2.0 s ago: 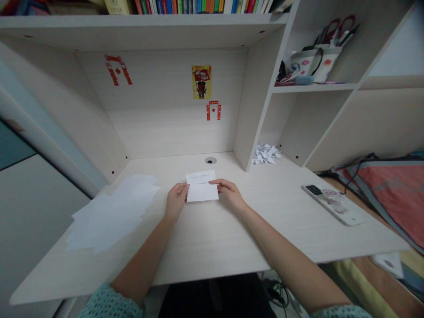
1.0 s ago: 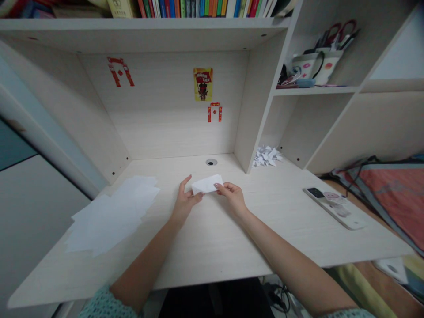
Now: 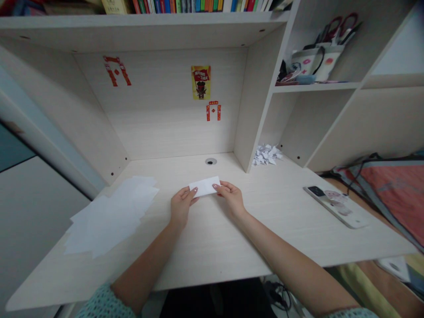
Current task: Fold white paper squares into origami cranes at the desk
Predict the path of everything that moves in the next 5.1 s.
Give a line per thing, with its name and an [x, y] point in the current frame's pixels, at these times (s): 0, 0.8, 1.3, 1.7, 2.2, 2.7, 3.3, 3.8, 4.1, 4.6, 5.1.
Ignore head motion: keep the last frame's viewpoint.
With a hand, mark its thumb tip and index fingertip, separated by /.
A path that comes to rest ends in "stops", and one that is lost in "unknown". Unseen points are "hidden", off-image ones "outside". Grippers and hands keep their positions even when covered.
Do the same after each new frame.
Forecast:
white origami paper square: [205, 186] [205, 187] [206, 189] [210, 191] [209, 195] [208, 196] [205, 193] [205, 193] [204, 195] [208, 198] [211, 204]
left hand: [197, 190]/[196, 188] [196, 190]/[196, 189] [201, 192]/[199, 190] [208, 199]/[208, 196] [205, 195]/[205, 193] [203, 195]/[204, 193] [201, 192]/[202, 192] [204, 194]/[207, 196] [207, 197]/[208, 199] [207, 199]/[208, 201] [211, 205]/[211, 207]
right hand: [216, 186]/[217, 183] [216, 185]/[215, 186] [217, 185]/[217, 185] [215, 187]/[216, 180] [210, 194]/[208, 194] [209, 194]/[208, 197] [210, 191]/[210, 196] [211, 191]/[209, 194] [211, 191]/[209, 193] [218, 185]/[215, 188] [223, 180]/[220, 185]

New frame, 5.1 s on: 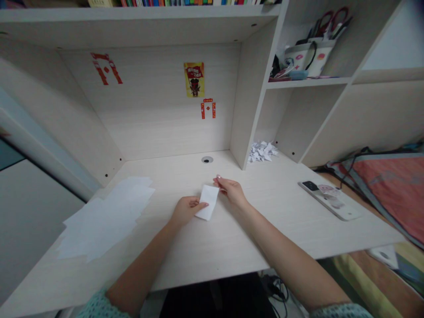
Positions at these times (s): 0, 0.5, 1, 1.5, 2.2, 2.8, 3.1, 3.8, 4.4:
white origami paper square: [207, 202] [206, 197] [204, 199] [205, 199] [203, 198] [200, 195] [195, 200] [191, 192] [197, 192]
left hand: [208, 204]/[208, 206] [207, 200]/[207, 200] [203, 195]/[206, 199] [204, 196]/[207, 198] [202, 195]/[206, 196] [198, 193]/[201, 195] [197, 191]/[199, 194] [192, 187]/[196, 189] [198, 195]/[201, 192]
right hand: [220, 178]/[216, 183] [210, 186]/[210, 193] [209, 188]/[210, 194] [209, 188]/[210, 193] [212, 184]/[212, 195] [204, 194]/[209, 205] [198, 200]/[206, 212] [201, 196]/[202, 190] [205, 197]/[201, 194]

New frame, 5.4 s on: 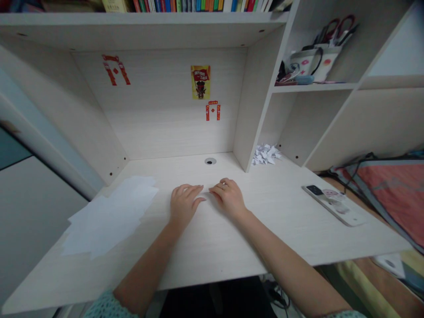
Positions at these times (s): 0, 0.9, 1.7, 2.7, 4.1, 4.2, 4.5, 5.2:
left hand: [203, 198]/[203, 189] [197, 191]/[197, 185] [197, 189]/[199, 188] [192, 194]/[201, 189] [199, 191]/[181, 173] [200, 193]/[188, 173] [198, 192]/[197, 182] [200, 193]/[203, 187]
right hand: [214, 192]/[211, 191] [208, 194]/[205, 195] [216, 186]/[216, 191] [213, 189]/[212, 179] [213, 191]/[211, 184] [213, 191]/[211, 183] [214, 190]/[211, 183] [209, 197]/[208, 182]

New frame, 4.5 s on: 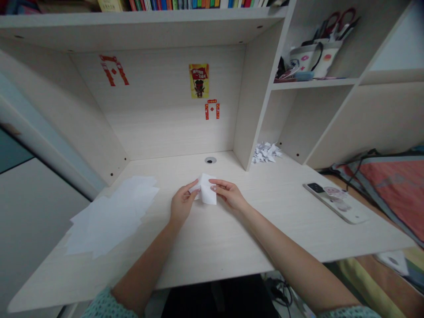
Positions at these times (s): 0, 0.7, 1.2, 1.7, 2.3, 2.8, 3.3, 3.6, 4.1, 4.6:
left hand: [198, 191]/[197, 181] [200, 192]/[202, 186] [208, 196]/[207, 187] [200, 191]/[199, 185] [202, 192]/[203, 187] [201, 192]/[203, 187] [201, 191]/[202, 190] [211, 201]/[210, 200] [208, 196]/[209, 193] [208, 195]/[209, 194]
right hand: [213, 189]/[211, 182] [208, 196]/[207, 181] [208, 195]/[208, 183] [207, 197]/[207, 184] [207, 198]/[203, 189] [204, 201]/[201, 188] [208, 193]/[212, 185] [212, 190]/[214, 181] [211, 189]/[208, 189] [210, 190]/[209, 185]

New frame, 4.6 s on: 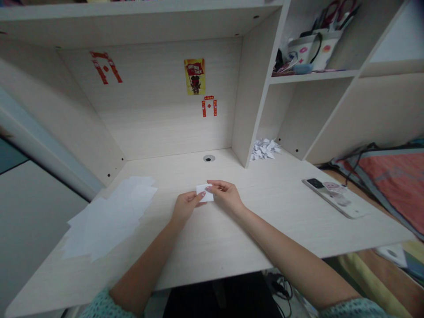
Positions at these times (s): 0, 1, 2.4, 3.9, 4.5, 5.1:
left hand: [206, 194]/[208, 193] [205, 193]/[208, 195] [208, 195]/[208, 196] [199, 190]/[200, 188] [201, 192]/[201, 194] [200, 191]/[200, 192]
right hand: [209, 189]/[207, 184] [208, 189]/[207, 186] [208, 189]/[210, 195] [211, 186]/[212, 189] [208, 189]/[210, 193] [208, 190]/[209, 193]

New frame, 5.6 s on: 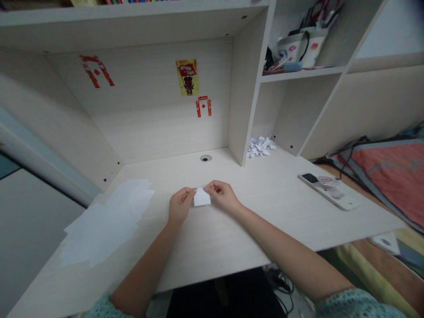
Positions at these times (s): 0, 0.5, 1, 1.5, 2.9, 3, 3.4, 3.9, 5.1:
white origami paper square: [201, 197] [199, 191] [197, 190] [199, 189] [204, 187] [203, 188] [201, 191] [207, 181] [199, 183]
left hand: [197, 191]/[198, 195] [203, 196]/[201, 203] [202, 193]/[202, 199] [202, 192]/[204, 195] [206, 187]/[205, 195] [205, 186]/[205, 194] [203, 188]/[205, 194] [203, 189]/[204, 190] [197, 185]/[197, 182]
right hand: [206, 189]/[207, 193] [204, 191]/[204, 188] [204, 193]/[205, 196] [206, 190]/[207, 192] [208, 186]/[210, 192] [209, 186]/[211, 192] [207, 188]/[209, 193] [206, 189]/[208, 186] [204, 194]/[203, 181]

